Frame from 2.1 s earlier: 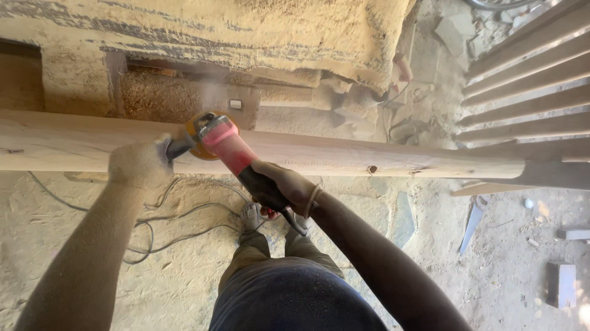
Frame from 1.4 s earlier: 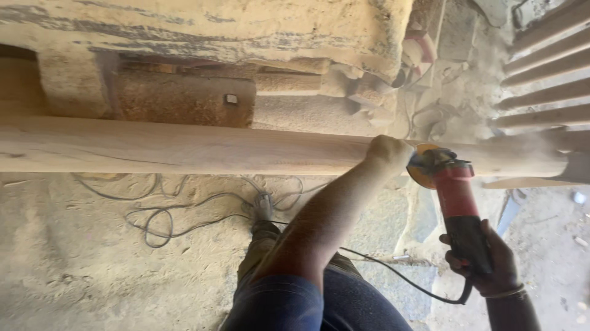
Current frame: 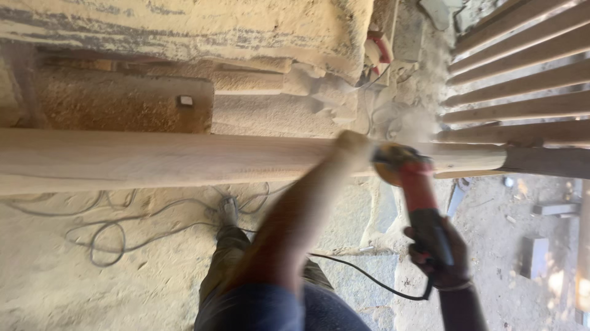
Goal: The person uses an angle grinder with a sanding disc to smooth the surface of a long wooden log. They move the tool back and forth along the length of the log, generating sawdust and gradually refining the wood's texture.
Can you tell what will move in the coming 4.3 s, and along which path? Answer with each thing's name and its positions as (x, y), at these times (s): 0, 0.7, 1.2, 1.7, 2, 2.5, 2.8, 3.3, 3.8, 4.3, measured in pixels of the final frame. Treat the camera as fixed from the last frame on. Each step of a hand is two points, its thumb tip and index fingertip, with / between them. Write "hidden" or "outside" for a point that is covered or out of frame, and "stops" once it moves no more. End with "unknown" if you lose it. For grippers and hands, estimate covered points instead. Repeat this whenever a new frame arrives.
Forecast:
red angle grinder with yellow sanding disc: (415, 184) (194, 157) (209, 193) (301, 192) (312, 190) (326, 187) (278, 182) (227, 164) (362, 181) (291, 166)
left hand: (357, 157)/(359, 155) (135, 163)/(134, 154) (167, 201)/(162, 196) (258, 190)/(258, 180) (271, 185)/(272, 171) (287, 165)/(289, 157) (230, 175)/(234, 164) (187, 174)/(183, 170) (331, 154)/(325, 157) (246, 159)/(257, 149)
right hand: (448, 217)/(416, 227) (227, 189)/(222, 200) (243, 232)/(250, 203) (309, 220)/(316, 213) (316, 219)/(322, 215) (325, 212)/(320, 216) (282, 211)/(292, 206) (249, 197)/(267, 187) (361, 210)/(353, 215) (299, 199)/(297, 200)

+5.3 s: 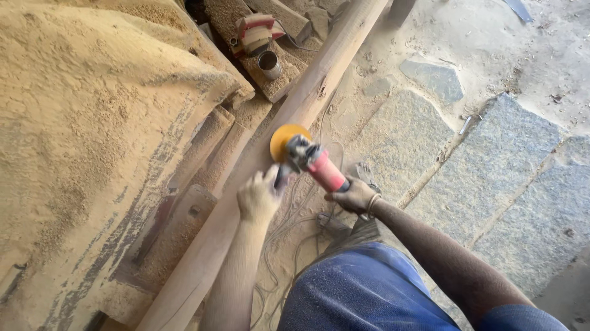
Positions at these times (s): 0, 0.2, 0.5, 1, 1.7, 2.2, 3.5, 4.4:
red angle grinder with yellow sanding disc: (316, 164) (307, 183) (317, 170) (303, 183) (224, 241) (248, 194) (244, 175) (307, 121)
left hand: (288, 176)/(274, 165) (284, 200)/(270, 191) (293, 182)/(280, 169) (281, 204)/(265, 193) (221, 275)/(205, 277) (239, 230)/(230, 228) (223, 205)/(219, 208) (262, 137)/(263, 135)
right hand: (327, 200)/(334, 189) (324, 213)/(327, 194) (322, 203)/(328, 191) (317, 217)/(318, 195) (259, 246)/(253, 220) (274, 196)/(281, 170) (277, 202)/(284, 164) (321, 161)/(323, 151)

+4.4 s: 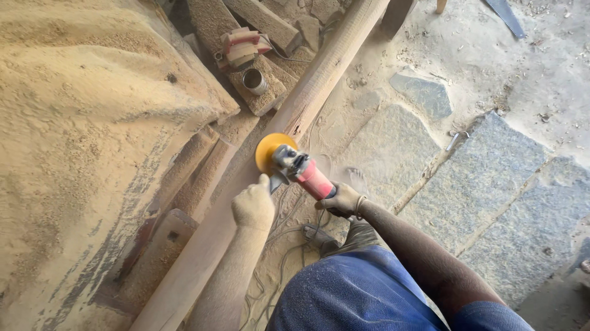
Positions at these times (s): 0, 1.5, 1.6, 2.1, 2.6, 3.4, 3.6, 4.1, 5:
red angle grinder with yellow sanding disc: (302, 171) (306, 169) (314, 164) (303, 167) (318, 148) (277, 180) (259, 176) (285, 114) (261, 103)
left hand: (261, 188)/(262, 186) (263, 180)/(260, 179) (270, 171)/(267, 171) (268, 188)/(262, 181) (291, 158)/(278, 145) (259, 212)/(242, 205) (244, 207)/(222, 201) (268, 156)/(261, 150) (249, 151)/(239, 141)
right hand: (317, 206)/(321, 196) (316, 205)/(324, 189) (321, 199)/(329, 186) (320, 203)/(328, 185) (325, 187)/(330, 182) (309, 209)/(306, 186) (299, 196)/(301, 178) (309, 117)/(326, 104) (283, 100)/(299, 94)

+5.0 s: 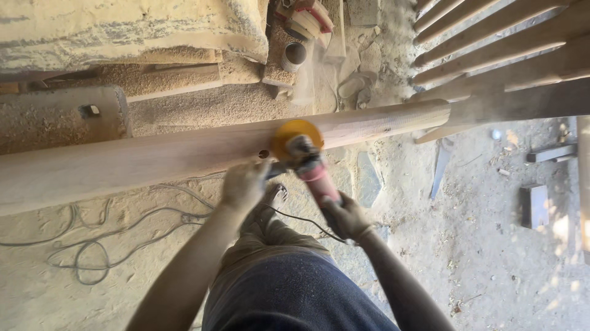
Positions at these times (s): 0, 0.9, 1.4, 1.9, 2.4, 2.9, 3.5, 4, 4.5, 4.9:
red angle grinder with yellow sanding disc: (312, 171) (400, 159) (352, 153) (293, 152) (398, 177) (298, 174) (373, 200) (325, 207) (279, 188) (376, 211)
left hand: (259, 168)/(267, 158) (350, 145)/(348, 144) (291, 146)/(293, 143) (232, 138)/(227, 130) (376, 152)/(376, 137) (249, 172)/(258, 154) (366, 184)/(374, 175) (319, 207)/(330, 195) (233, 188)/(245, 169) (369, 205)/(383, 197)
right hand: (324, 201)/(324, 196) (416, 188)/(404, 201) (371, 180)/(357, 192) (312, 221)/(316, 188) (383, 213)/(373, 207) (297, 227)/(300, 209) (348, 217)/(340, 214) (298, 225)/(292, 215) (276, 232)/(282, 220) (349, 226)/(344, 220)

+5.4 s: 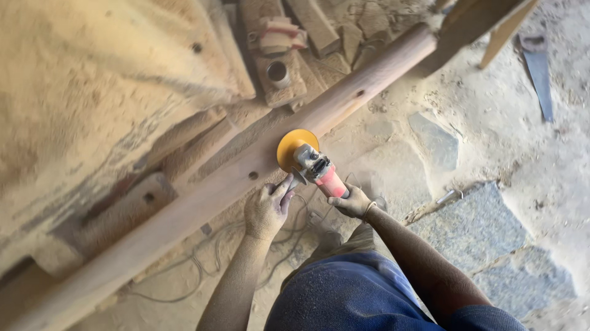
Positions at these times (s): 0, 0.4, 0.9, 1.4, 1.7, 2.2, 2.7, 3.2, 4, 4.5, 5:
red angle grinder with yellow sanding disc: (322, 172) (277, 180) (282, 186) (333, 135) (293, 160) (268, 165) (375, 59) (256, 169) (327, 66) (215, 211) (310, 172)
left hand: (292, 194)/(291, 175) (253, 214)/(238, 198) (256, 205)/(249, 204) (290, 156)/(289, 150) (271, 189)/(265, 183) (252, 196)/(250, 196) (330, 85)/(332, 95) (244, 210)/(241, 207) (297, 101)/(294, 103) (213, 251)/(209, 248) (293, 199)/(292, 201)
right hand: (328, 201)/(333, 187) (297, 208)/(299, 179) (309, 213)/(309, 184) (346, 173)/(353, 156) (320, 186)/(323, 164) (285, 175)/(307, 164) (400, 68)/(412, 91) (265, 167)/(288, 169) (353, 61)/(359, 87) (233, 216)/(255, 212) (350, 191)/(350, 160)

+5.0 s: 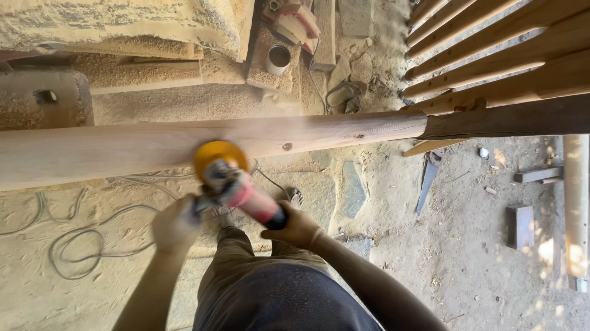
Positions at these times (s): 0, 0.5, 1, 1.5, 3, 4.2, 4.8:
red angle grinder with yellow sanding disc: (238, 191) (342, 167) (251, 153) (120, 154) (77, 101) (248, 135) (194, 160)
left hand: (200, 200)/(196, 200) (302, 147)/(301, 149) (207, 161)/(206, 147) (91, 180)/(81, 180) outside (196, 122)/(201, 119) (155, 172)/(149, 172)
right hand: (261, 237)/(274, 208) (331, 210)/(337, 206) (262, 201)/(272, 188) (156, 196)/(181, 171) (109, 126)/(127, 143) (276, 168)/(269, 168) (233, 205)/(233, 176)

